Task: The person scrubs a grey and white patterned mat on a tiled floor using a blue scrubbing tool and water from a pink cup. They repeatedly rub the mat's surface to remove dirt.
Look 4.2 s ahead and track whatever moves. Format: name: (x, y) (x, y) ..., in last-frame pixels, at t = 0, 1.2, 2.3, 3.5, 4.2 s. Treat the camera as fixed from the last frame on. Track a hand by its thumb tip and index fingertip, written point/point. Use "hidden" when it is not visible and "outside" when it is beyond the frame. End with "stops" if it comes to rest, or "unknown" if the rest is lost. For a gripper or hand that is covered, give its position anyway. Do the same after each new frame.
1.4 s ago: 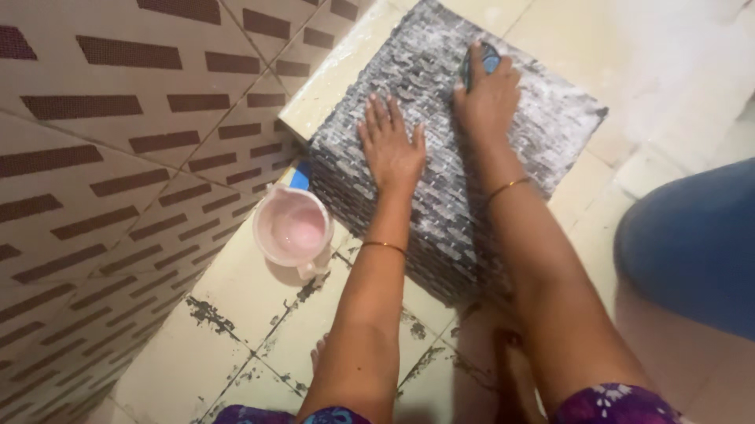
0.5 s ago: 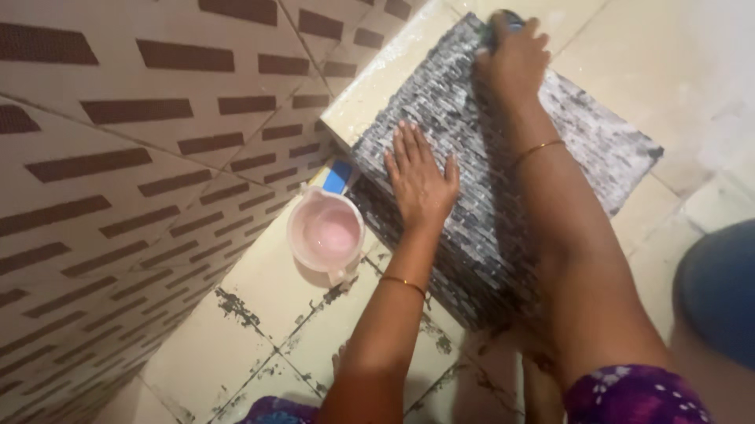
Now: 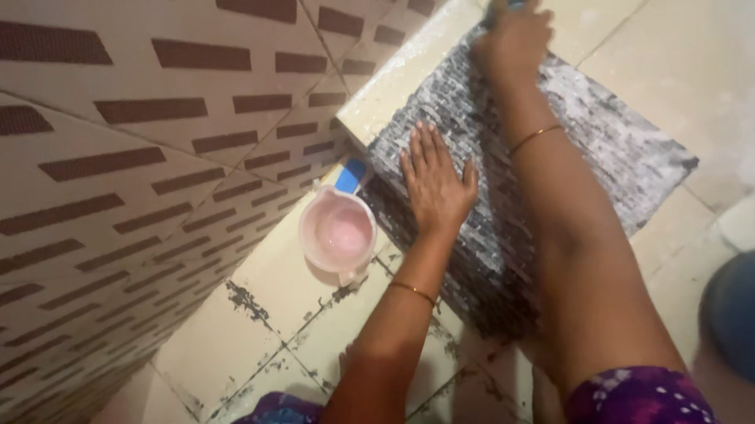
blue scrub brush: (505, 9) (496, 56) (598, 73) (506, 151) (604, 132)
left hand: (470, 164)/(427, 130) (464, 159)/(421, 127) (463, 159)/(421, 128) (467, 157)/(422, 126) (504, 181)/(471, 147)
right hand: (480, 32)/outside (482, 85)/(484, 50) (567, 87)/(599, 48) (489, 178)/(498, 136) (571, 145)/(603, 108)

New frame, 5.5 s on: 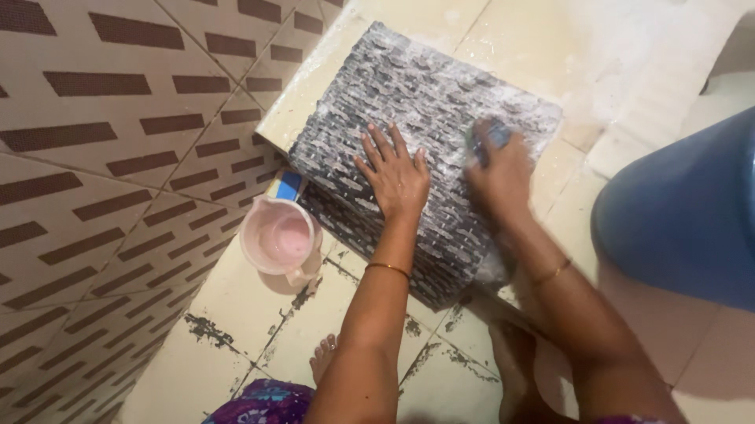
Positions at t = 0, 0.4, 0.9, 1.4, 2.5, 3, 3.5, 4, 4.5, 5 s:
blue scrub brush: (488, 139) (466, 145) (442, 143) (436, 111) (394, 183) (391, 146) (381, 122) (364, 108) (346, 79) (385, 55)
left hand: (420, 149)/(388, 124) (419, 146)/(387, 122) (415, 147)/(386, 122) (412, 149)/(385, 122) (366, 149)/(340, 124) (365, 143)/(329, 123) (367, 143)/(333, 121) (373, 151)/(335, 128) (376, 148)/(336, 128) (373, 143)/(335, 125)
right hand: (471, 155)/(477, 128) (458, 160)/(466, 125) (443, 158)/(441, 120) (427, 138)/(426, 102) (391, 201)/(382, 164) (391, 167)/(385, 131) (384, 139)/(376, 103) (366, 136)/(357, 101) (350, 110)/(335, 77) (374, 74)/(370, 48)

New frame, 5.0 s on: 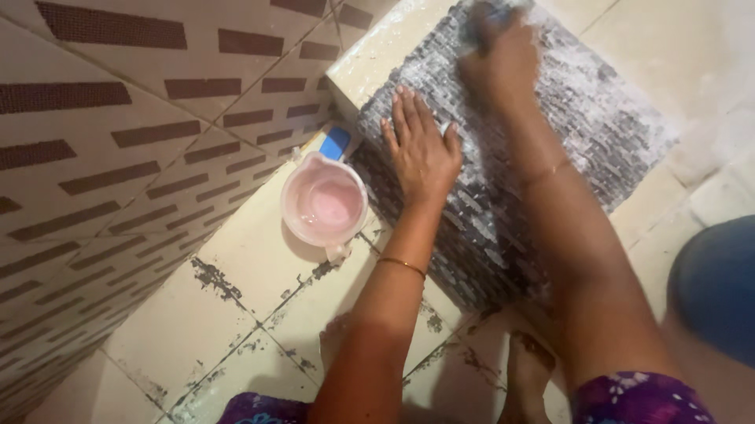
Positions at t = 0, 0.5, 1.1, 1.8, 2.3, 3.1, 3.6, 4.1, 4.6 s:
blue scrub brush: (493, 24) (576, 48) (595, 79) (546, 100) (586, 57) (563, 74) (609, 116) (604, 138) (616, 148)
grey and white patterned mat: (505, 144) (505, 144) (505, 144) (499, 133) (507, 106) (517, 107) stops
left hand: (450, 125)/(412, 93) (451, 123)/(410, 90) (449, 122)/(410, 87) (463, 94)/(432, 56) (507, 41)/(479, 19) (473, 142)/(454, 102) (468, 138)/(452, 104) (462, 139)/(452, 111) (453, 141)/(449, 114)
right hand: (473, 44)/(478, 9) (545, 67)/(569, 26) (564, 91)/(598, 54) (515, 131)/(552, 79) (556, 79)/(605, 30) (531, 95)/(566, 53) (578, 128)/(618, 93) (569, 158)/(608, 121) (578, 163)/(619, 128)

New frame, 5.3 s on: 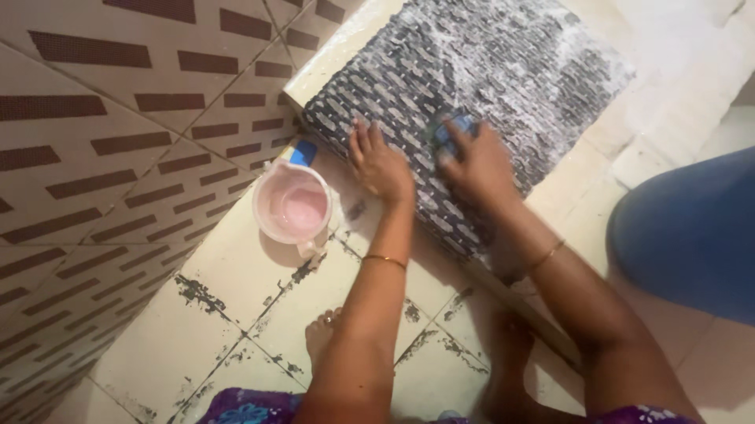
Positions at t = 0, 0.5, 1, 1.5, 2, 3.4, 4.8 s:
blue scrub brush: (454, 133) (443, 100) (434, 64) (442, 20) (430, 11) (499, 61) (486, 73)
grey and white patterned mat: (466, 104) (466, 104) (466, 104) (466, 104) (466, 104) (466, 104) (451, 107)
left hand: (381, 143)/(373, 119) (378, 136)/(352, 114) (379, 137)/(352, 115) (377, 132)/(347, 112) (377, 129)/(347, 109) (386, 130)/(354, 109) (430, 138)/(409, 110)
right hand: (444, 161)/(450, 122) (435, 130)/(438, 90) (426, 88)/(433, 57) (434, 43)/(435, 5) (415, 16)/(419, 3) (466, 79)/(492, 48) (466, 92)/(488, 57)

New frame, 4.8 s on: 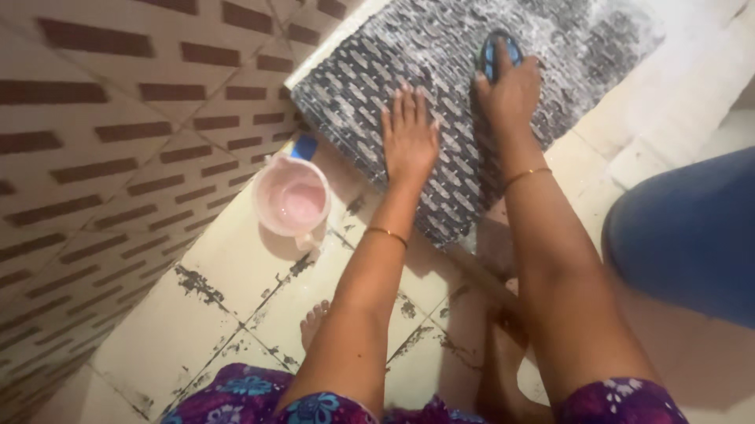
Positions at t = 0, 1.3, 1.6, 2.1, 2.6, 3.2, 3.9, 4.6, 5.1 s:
blue scrub brush: (499, 55) (478, 133) (432, 93) (459, 101) (455, 102) (518, 105) (493, 120) (457, 66) (439, 23)
grey and white patterned mat: (460, 88) (483, 63) stops
pink plastic mug: (291, 198) (427, 194) (382, 190) (299, 188) (311, 179) stops
left hand: (436, 120)/(416, 89) (463, 111)/(433, 122) (398, 150)/(392, 143) (335, 179)/(331, 172) (408, 133)/(401, 108) (406, 101)/(384, 77) (383, 98)/(348, 85) (366, 101)/(342, 81) (368, 103)/(340, 83)
right hand: (477, 74)/(502, 38) (424, 129)/(415, 117) (433, 100)/(421, 77) (436, 117)/(460, 84) (434, 123)/(456, 85) (491, 109)/(533, 91) (478, 119)/(508, 118) (441, 81)/(459, 81) (421, 50)/(433, 20)

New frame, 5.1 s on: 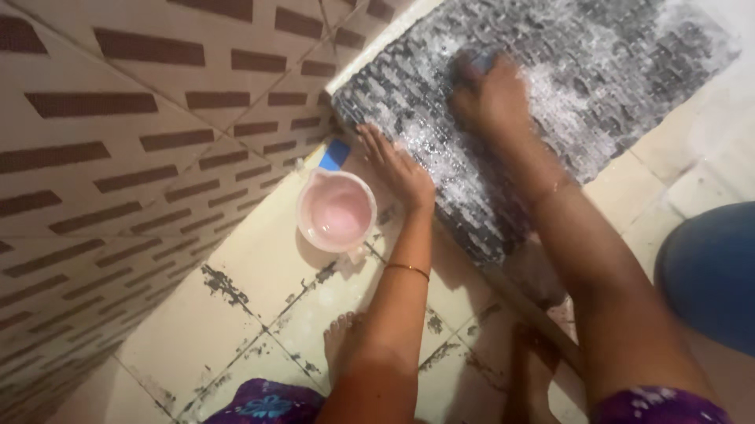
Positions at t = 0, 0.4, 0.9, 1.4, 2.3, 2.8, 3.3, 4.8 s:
blue scrub brush: (474, 68) (408, 95) (402, 62) (412, 54) (463, 86) (503, 98) (523, 124) (547, 143)
right hand: (455, 96)/(468, 65) (402, 122)/(407, 94) (396, 91)/(391, 58) (397, 76)/(406, 45) (442, 106)/(449, 82) (482, 122)/(496, 86) (499, 138)/(514, 107) (522, 162)/(544, 126)

